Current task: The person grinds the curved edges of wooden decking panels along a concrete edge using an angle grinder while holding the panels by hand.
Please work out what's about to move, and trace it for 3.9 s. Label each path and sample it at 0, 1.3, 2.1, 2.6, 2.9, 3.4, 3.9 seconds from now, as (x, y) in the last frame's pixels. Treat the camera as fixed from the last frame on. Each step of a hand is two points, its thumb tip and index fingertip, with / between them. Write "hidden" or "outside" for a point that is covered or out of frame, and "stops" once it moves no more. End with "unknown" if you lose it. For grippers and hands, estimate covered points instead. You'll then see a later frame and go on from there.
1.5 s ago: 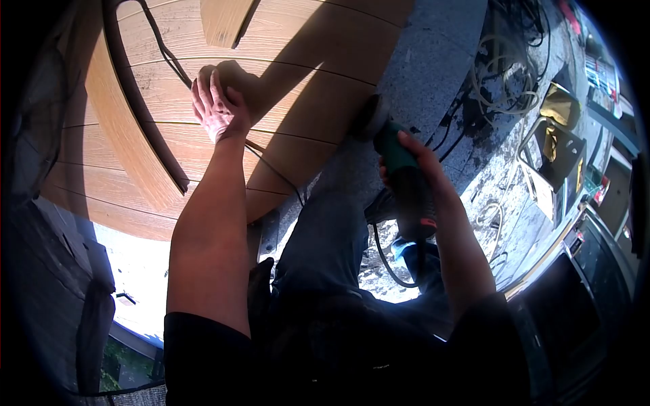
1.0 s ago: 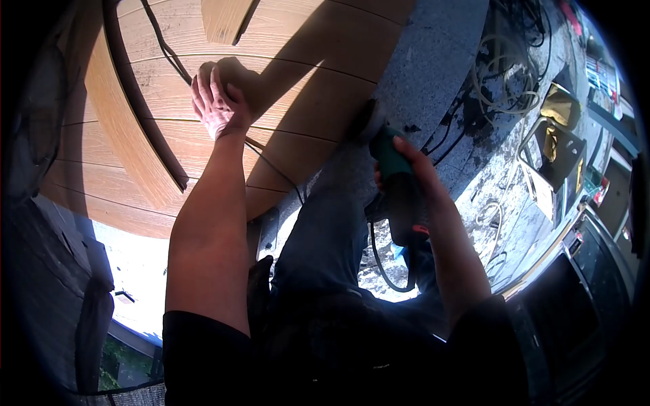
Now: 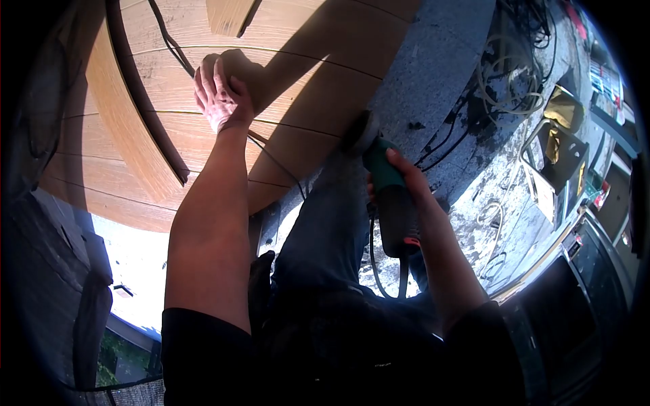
green and black angle grinder: (387, 183) (370, 197) (390, 178) (418, 142) (417, 145) (408, 156) (433, 125)
right hand: (390, 150)/(376, 168) (374, 167)/(360, 183) (392, 146)/(373, 164) (421, 105)/(400, 127) (418, 108)/(398, 130) (410, 121)/(391, 142) (432, 86)/(413, 110)

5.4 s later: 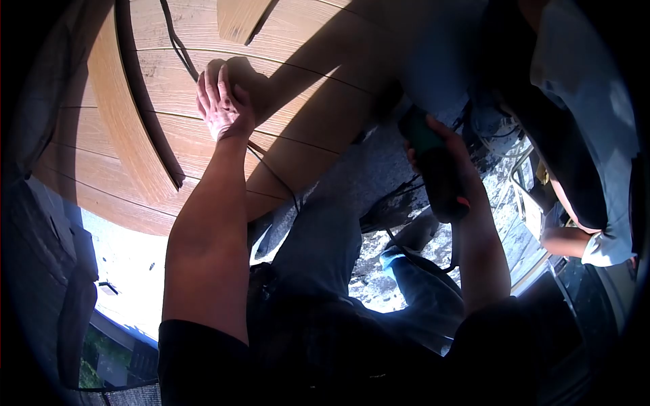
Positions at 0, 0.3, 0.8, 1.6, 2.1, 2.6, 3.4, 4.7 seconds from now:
green and black angle grinder: (429, 150) (422, 157) (412, 170) (396, 185) (383, 199) (374, 213) (392, 197) (358, 225)
right hand: (428, 115)/(408, 137) (424, 122)/(404, 143) (414, 136)/(394, 155) (400, 153)/(380, 170) (386, 168)/(369, 187) (378, 181)/(359, 199) (397, 162)/(378, 175) (361, 195)/(341, 209)

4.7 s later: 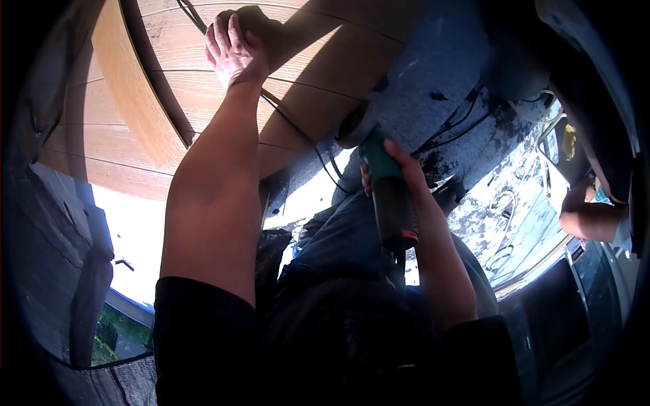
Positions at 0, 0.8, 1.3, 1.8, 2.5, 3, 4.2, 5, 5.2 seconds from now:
green and black angle grinder: (384, 175) (368, 185) (397, 158) (380, 173) (400, 155) (444, 157) (474, 319) (456, 330) (457, 323)
right hand: (388, 140)/(365, 158) (374, 151)/(351, 170) (402, 123)/(377, 144) (386, 138)/(363, 159) (403, 119)/(379, 145) (460, 131)/(429, 147) (500, 323)/(470, 308) (470, 338)/(456, 319) (471, 330)/(456, 314)

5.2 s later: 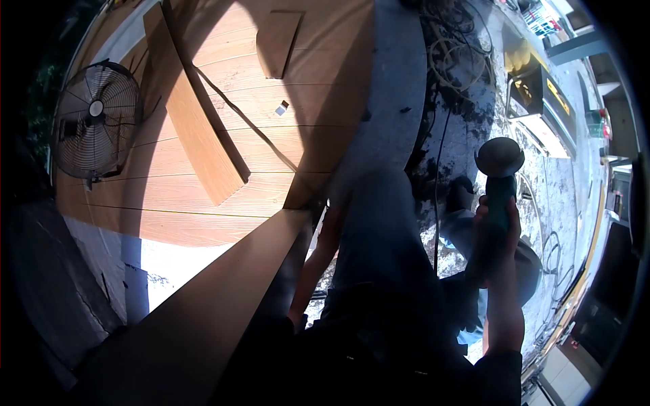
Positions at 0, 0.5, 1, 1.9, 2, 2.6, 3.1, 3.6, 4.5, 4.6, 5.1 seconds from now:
green and black angle grinder: (498, 203) (485, 191) (486, 195) (486, 202) (486, 203) (485, 201) stops
right hand: (513, 198)/(490, 196) (496, 184)/(474, 185) (497, 188)/(476, 186) (497, 193)/(475, 192) (496, 193)/(475, 193) (493, 192)/(473, 195) stops

